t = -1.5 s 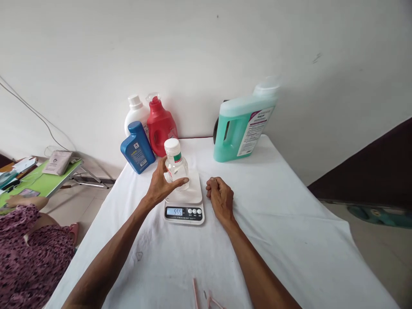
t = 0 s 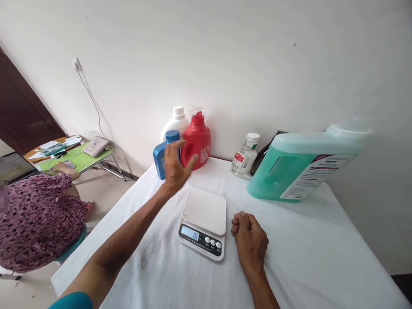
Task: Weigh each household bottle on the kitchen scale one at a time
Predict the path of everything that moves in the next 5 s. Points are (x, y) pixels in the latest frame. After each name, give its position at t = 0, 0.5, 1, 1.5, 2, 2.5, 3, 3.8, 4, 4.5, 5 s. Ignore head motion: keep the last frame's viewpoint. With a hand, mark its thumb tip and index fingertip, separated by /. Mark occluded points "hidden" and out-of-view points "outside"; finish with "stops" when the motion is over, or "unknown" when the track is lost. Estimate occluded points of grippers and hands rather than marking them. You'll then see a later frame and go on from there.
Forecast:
blue plastic oil bottle: (164, 155) (168, 156) (176, 157) (207, 184) (208, 185) (211, 183) stops
left hand: (197, 157)/(186, 145) (170, 159)/(163, 155) (177, 162)/(169, 155) (206, 193)/(198, 180) (178, 174)/(187, 180) (181, 183)/(179, 193) (183, 186)/(179, 194) stops

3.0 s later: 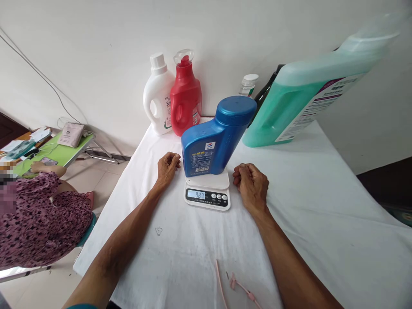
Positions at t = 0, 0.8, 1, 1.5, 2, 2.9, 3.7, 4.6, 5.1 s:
blue plastic oil bottle: (212, 141) (212, 141) (212, 141) (212, 141) (212, 141) (208, 144) (316, 122) stops
left hand: (181, 153)/(178, 162) (181, 154)/(178, 163) (181, 154)/(179, 163) (181, 154)/(180, 162) (181, 155)/(180, 162) (214, 153)/(197, 138) (343, 126)/(307, 110) (195, 106)/(174, 100) (191, 102)/(181, 113)

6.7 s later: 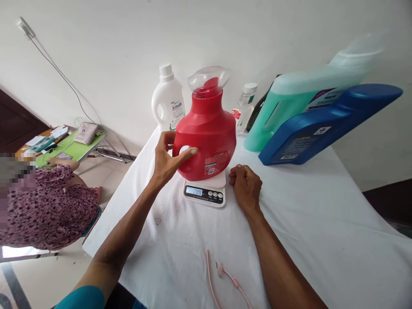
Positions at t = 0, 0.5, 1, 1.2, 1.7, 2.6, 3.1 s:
right hand: (237, 162)/(231, 174) (236, 165)/(231, 175) (234, 166)/(230, 176) (235, 166)/(230, 176) (234, 164)/(230, 175) (231, 168)/(229, 177) (235, 190)/(237, 199)

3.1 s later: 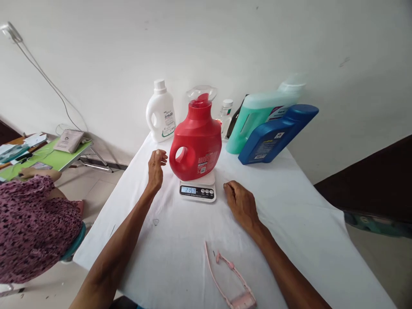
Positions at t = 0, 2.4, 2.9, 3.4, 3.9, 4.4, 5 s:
white detergent bottle: (160, 113) (162, 113) (161, 115) (189, 129) (204, 134) stops
left hand: (158, 149)/(166, 156) (161, 107)/(154, 113) (160, 112)/(153, 118) (181, 127)/(166, 139) (197, 134)/(183, 143) (158, 132)/(169, 145) (170, 147)/(169, 158)
right hand: (224, 185)/(226, 193) (222, 189)/(225, 200) (223, 188)/(225, 199) (223, 187)/(225, 199) (223, 187)/(225, 198) (223, 181)/(228, 195) (223, 170)/(220, 180)

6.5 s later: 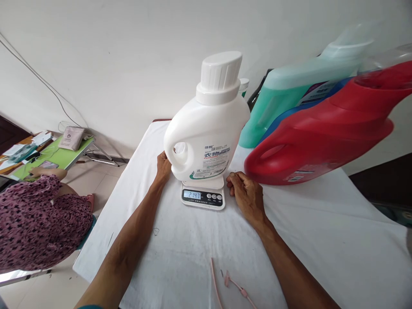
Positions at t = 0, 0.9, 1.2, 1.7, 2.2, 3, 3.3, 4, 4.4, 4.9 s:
small clear bottle with white cap: (243, 88) (243, 88) (243, 88) (243, 88) (243, 88) (243, 88) (243, 88) (243, 88) (243, 88) (237, 107)
white detergent bottle: (208, 131) (204, 129) (206, 132) (213, 134) (321, 156) (356, 173) (368, 168) (354, 171) stops
left hand: (180, 149)/(172, 160) (176, 134)/(172, 151) (192, 133)/(178, 146) (198, 134)/(174, 148) (325, 162)/(276, 146) (382, 190)/(322, 168) (353, 187)/(304, 166) (307, 122)/(275, 134) (250, 112)/(227, 99) (242, 115)/(228, 111)
right hand: (230, 172)/(228, 185) (235, 171)/(232, 184) (235, 170)/(232, 183) (233, 172)/(231, 184) (252, 208)/(247, 215) (245, 237)/(249, 256) (233, 224)/(234, 237) (234, 223)/(239, 240) stops

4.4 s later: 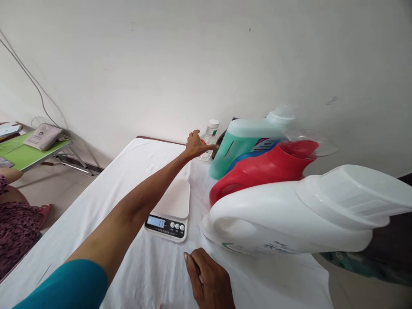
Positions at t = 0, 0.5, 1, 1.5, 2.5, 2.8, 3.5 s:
small clear bottle with white cap: (209, 141) (206, 142) (171, 160) (175, 174) (178, 175) stops
left hand: (218, 148)/(202, 132) (212, 149)/(202, 143) (181, 176)/(176, 161) (180, 191)/(176, 175) (143, 168)/(149, 178) (144, 168)/(149, 178) (149, 172)/(150, 179)
right hand: (188, 255)/(190, 273) (189, 255)/(191, 273) (187, 252)/(193, 274) (186, 252)/(194, 275) (184, 245)/(196, 270) stops

